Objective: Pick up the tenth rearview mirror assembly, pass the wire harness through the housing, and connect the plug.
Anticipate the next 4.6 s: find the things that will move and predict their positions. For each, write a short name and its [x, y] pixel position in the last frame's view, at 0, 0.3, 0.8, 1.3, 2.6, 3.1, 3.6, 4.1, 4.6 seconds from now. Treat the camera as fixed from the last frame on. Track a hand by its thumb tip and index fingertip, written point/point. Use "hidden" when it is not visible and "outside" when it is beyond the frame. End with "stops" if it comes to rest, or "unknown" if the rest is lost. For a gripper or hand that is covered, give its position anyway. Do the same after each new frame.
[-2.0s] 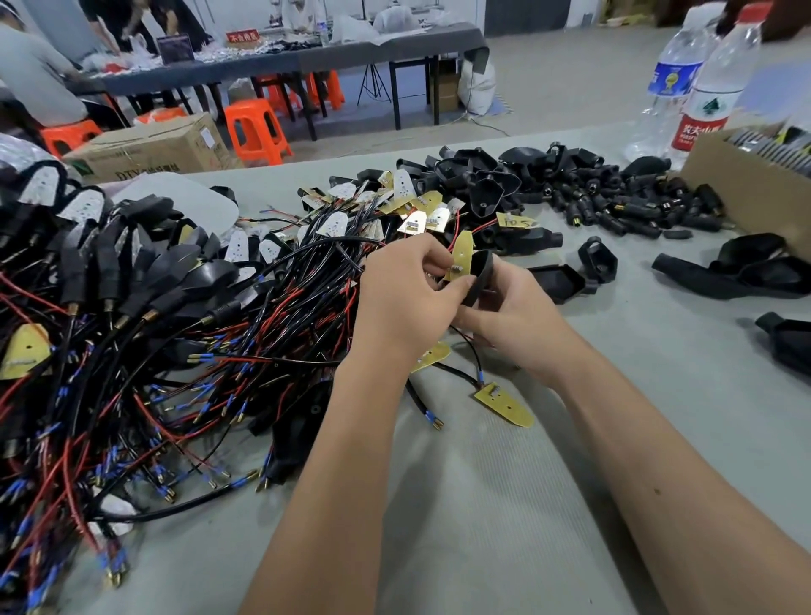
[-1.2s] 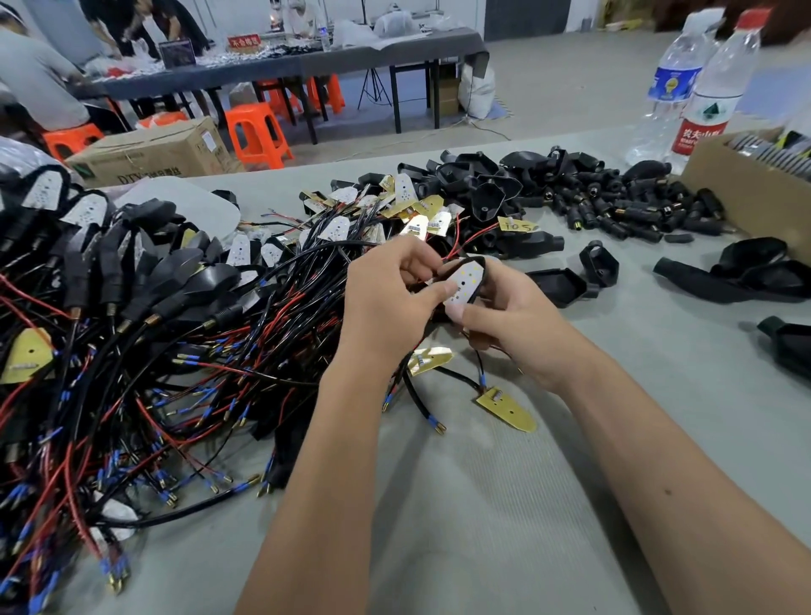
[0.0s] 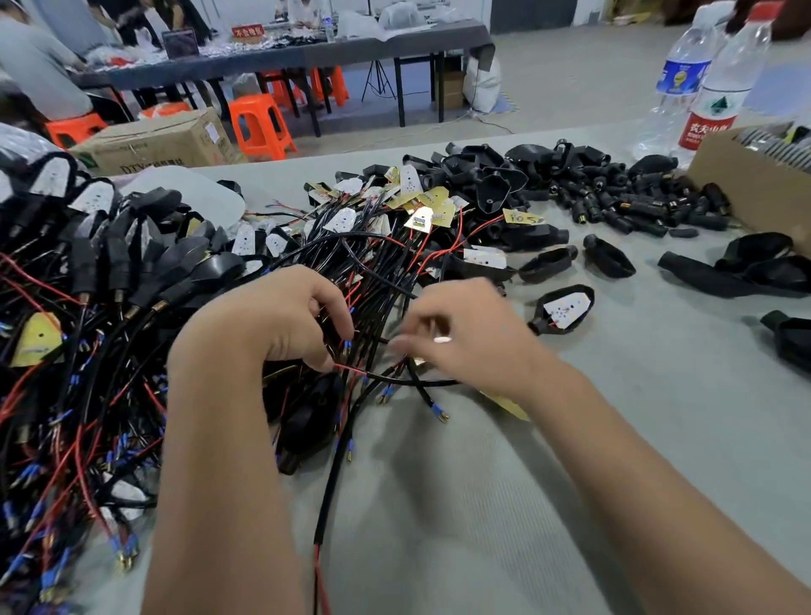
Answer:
black mirror housing with white board and wire harness: [564, 309] [563, 308] [569, 301] [569, 299] [597, 328] [617, 328] [599, 327] [627, 322] [614, 326]
left hand: [333, 369]/[352, 339] [363, 363]/[372, 338] [343, 306]/[343, 315] [338, 276]/[345, 283] [369, 237]/[371, 236] [367, 231]/[372, 226] [358, 235]/[364, 234] [414, 265]/[422, 252] [435, 281]/[437, 275]
right hand: [384, 347]/[405, 345] [377, 370]/[380, 362] [415, 335]/[423, 329] [415, 324]/[425, 323] [502, 233]/[522, 274] [574, 228]/[560, 223] [589, 207]/[572, 164] [469, 249]/[475, 207] [473, 249]/[481, 221]

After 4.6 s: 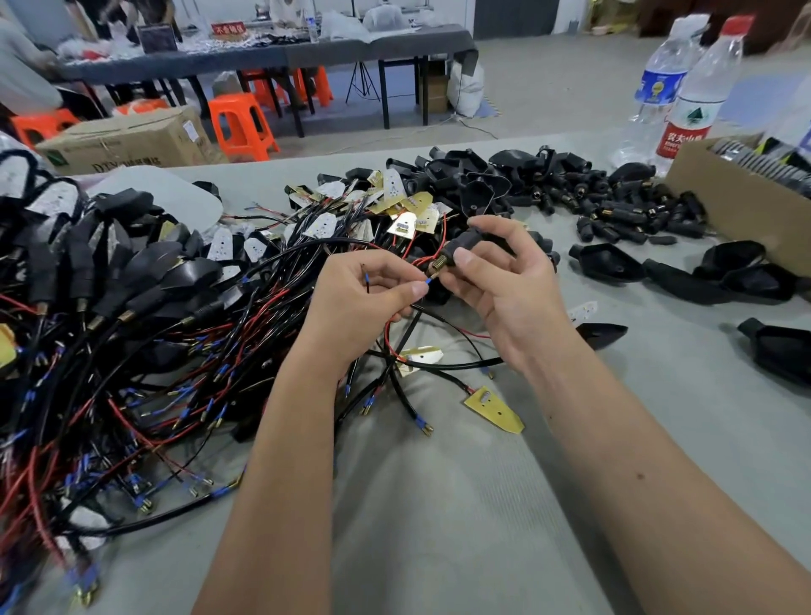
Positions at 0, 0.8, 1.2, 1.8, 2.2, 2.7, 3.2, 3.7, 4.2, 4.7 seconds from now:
black cylindrical plug with brass tip: [456, 250] [452, 282] [451, 276] [471, 255] [459, 262] [472, 265] [457, 276] [472, 262] stops
left hand: [419, 288]/[421, 283] [421, 295]/[425, 290] [421, 295]/[416, 272] [426, 277]/[425, 286] [433, 292]/[428, 284] [386, 232]/[410, 240] [396, 240]/[389, 230] [438, 282]/[449, 281] [440, 278]/[447, 279] [437, 274]/[448, 277]
right hand: [457, 256]/[465, 228] [473, 236]/[444, 282] [457, 250]/[458, 270] [486, 230]/[468, 244] [459, 242]/[443, 255] [468, 240]/[460, 256] [452, 253]/[432, 265] [479, 235]/[451, 247] [483, 231]/[449, 243] [479, 236]/[455, 238]

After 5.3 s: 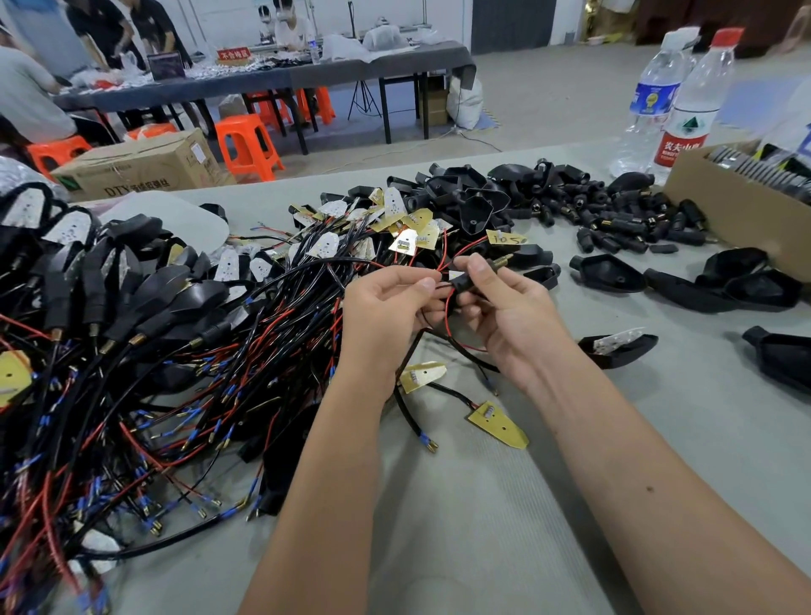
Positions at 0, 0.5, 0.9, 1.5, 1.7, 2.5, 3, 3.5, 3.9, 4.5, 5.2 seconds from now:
black mirror housing with white board and wire harness: [617, 349] [618, 349] [625, 351] [626, 351] [626, 350] [628, 350] [634, 350] [652, 351] [653, 352] [664, 356] [661, 366]
black cylindrical plug with brass tip: [464, 281] [461, 278] [472, 270] [465, 274] [470, 269] [473, 268] [477, 271] [482, 270] [479, 291] [481, 307] [490, 313]
left hand: [427, 288]/[436, 281] [441, 286]/[443, 291] [438, 300]/[443, 295] [444, 295]/[448, 296] [446, 303]/[451, 300] [458, 309]/[458, 310] [457, 314]/[454, 316] [460, 319]/[454, 322] [467, 300]/[474, 303] [485, 310]/[489, 305] [499, 330]/[488, 312]
right hand: [467, 259]/[451, 271] [466, 259]/[477, 275] [479, 253]/[496, 270] [465, 258]/[460, 264] [476, 251]/[467, 253] [481, 250]/[471, 242] [496, 239]/[471, 252] [505, 244]/[485, 250] stops

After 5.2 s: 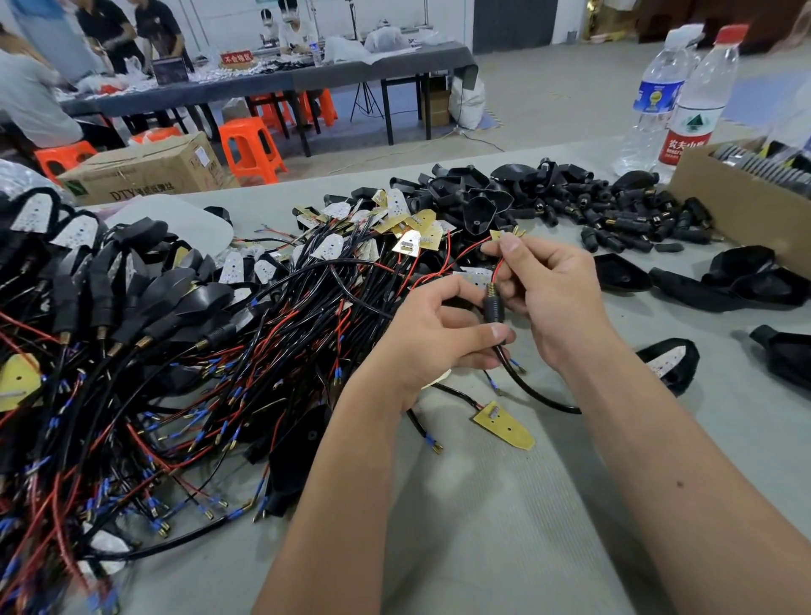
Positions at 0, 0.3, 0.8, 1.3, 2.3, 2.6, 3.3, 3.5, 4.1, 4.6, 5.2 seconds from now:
black mirror housing with white board and wire harness: [668, 365] [633, 341] [612, 343] [594, 341] [495, 328] [495, 328] [492, 324] [489, 317] [490, 297] [477, 296] [492, 290]
black cylindrical plug with brass tip: [494, 313] [424, 281] [419, 280] [418, 296] [447, 328] [435, 327] [452, 327] [456, 327] [443, 311] [426, 315] [431, 304]
left hand: [504, 330]/[493, 313] [442, 297]/[425, 286] [433, 286]/[423, 286] [411, 281]/[417, 291] [295, 269]/[312, 275] [276, 281]/[290, 287] [469, 312]/[455, 282] [483, 338]/[471, 322] [466, 318]/[457, 300] [457, 325]/[450, 305] [428, 322]/[434, 304]
right hand: [507, 240]/[486, 249] [461, 278]/[459, 309] [445, 304]/[452, 313] [420, 308]/[424, 313] [451, 347]/[466, 330] [482, 360]/[476, 313] [492, 316]/[496, 319] [491, 304]/[496, 310] [492, 283]/[512, 306] [475, 288]/[504, 284] [495, 278]/[486, 274]

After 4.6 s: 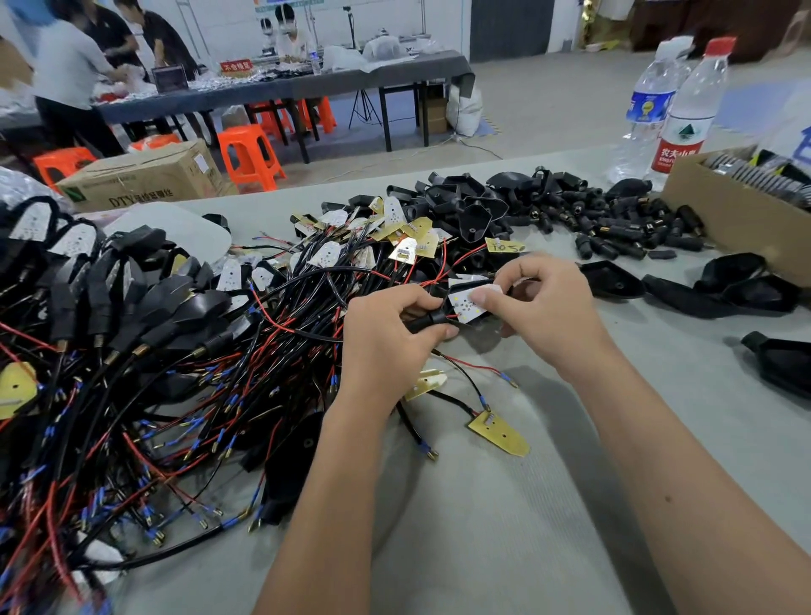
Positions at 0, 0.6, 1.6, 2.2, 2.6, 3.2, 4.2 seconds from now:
black mirror housing with white board and wire harness: [473, 303] [487, 297] [494, 288] [494, 290] [493, 291] [480, 292] [494, 303]
black cylindrical plug with brass tip: [422, 322] [426, 311] [426, 296] [427, 304] [429, 300] [425, 305] [444, 315]
left hand: [452, 332]/[445, 312] [424, 329]/[429, 311] [420, 310]/[422, 293] [418, 321]/[417, 302] [427, 315]/[424, 299] [419, 325]/[416, 301] [382, 325]/[383, 336]
right hand: [471, 296]/[499, 291] [490, 285]/[481, 282] [499, 273]/[484, 266] [495, 271]/[482, 261] [496, 271]/[479, 266] [491, 278]/[463, 272] [508, 289]/[480, 283]

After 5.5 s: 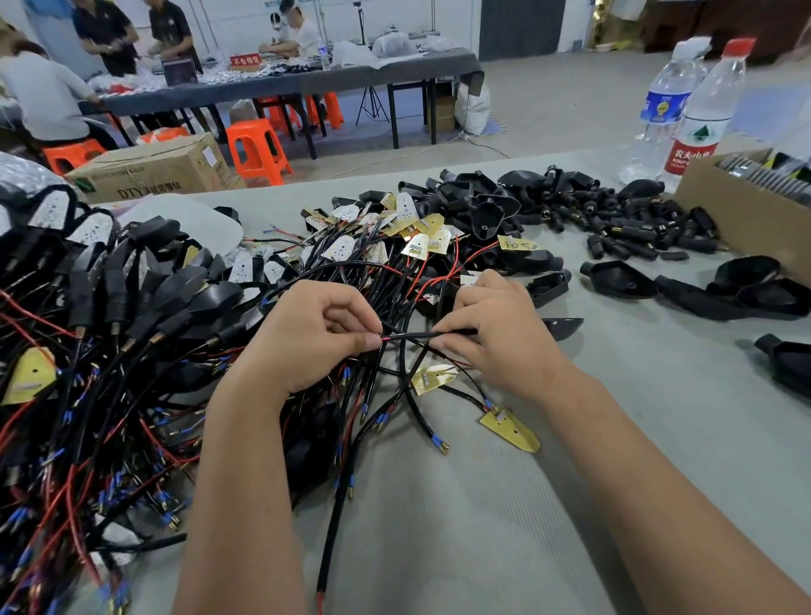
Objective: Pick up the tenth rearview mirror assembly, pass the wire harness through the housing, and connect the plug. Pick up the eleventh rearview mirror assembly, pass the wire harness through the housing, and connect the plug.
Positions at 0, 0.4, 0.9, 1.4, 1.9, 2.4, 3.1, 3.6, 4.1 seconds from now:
black mirror housing with white board and wire harness: [545, 328] [517, 300] [189, 240] [166, 255] [167, 264] stops
red and black wire harness with yellow board: hidden hidden hidden hidden [384, 269] [499, 297] [623, 263] [604, 267] [568, 277]
black mirror housing with attached stem and cable: hidden hidden [443, 301] [443, 301] hidden hidden [490, 289] [442, 237] [391, 230]
left hand: [377, 347]/[377, 336] [349, 323]/[351, 318] [126, 341]/[109, 351] [95, 326]/[69, 333] [358, 281]/[332, 283] [399, 241]/[419, 258] [473, 308]/[470, 276] [429, 249]/[426, 260] [399, 234]/[402, 243]
right hand: [427, 340]/[428, 334] [470, 308]/[464, 300] [162, 274]/[158, 257] [179, 316]/[129, 288] [397, 280]/[399, 294] [454, 255]/[457, 290] [623, 226]/[612, 237] [598, 236]/[589, 248] [554, 255]/[550, 269]

